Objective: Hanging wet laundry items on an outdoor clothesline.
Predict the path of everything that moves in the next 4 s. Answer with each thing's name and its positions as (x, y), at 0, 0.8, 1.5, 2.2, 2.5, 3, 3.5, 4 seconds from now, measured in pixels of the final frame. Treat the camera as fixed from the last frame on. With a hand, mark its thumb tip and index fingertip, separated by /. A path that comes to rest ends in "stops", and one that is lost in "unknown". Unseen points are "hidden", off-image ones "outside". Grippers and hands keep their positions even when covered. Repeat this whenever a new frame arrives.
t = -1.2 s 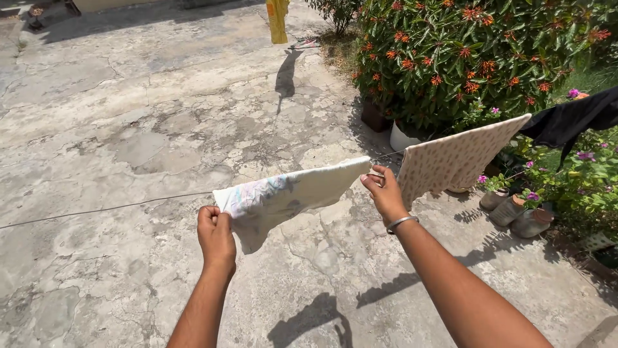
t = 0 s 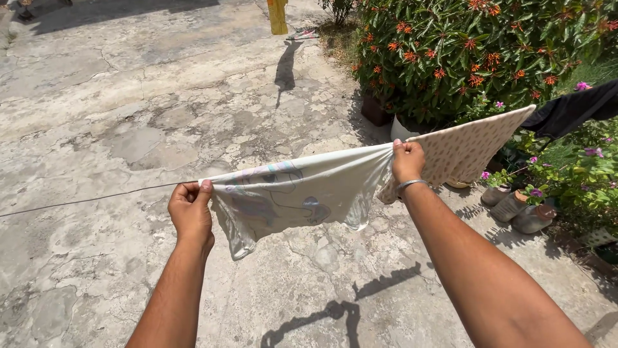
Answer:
white T-shirt with pastel print: (295, 193) (291, 196) (310, 189) (310, 189) hidden hidden hidden hidden
left hand: (210, 182)/(206, 187) (205, 183)/(200, 187) (212, 224)/(204, 224) outside outside outside outside outside
right hand: (395, 140)/(397, 150) (386, 145)/(400, 147) (369, 168)/(381, 161) outside outside outside outside outside

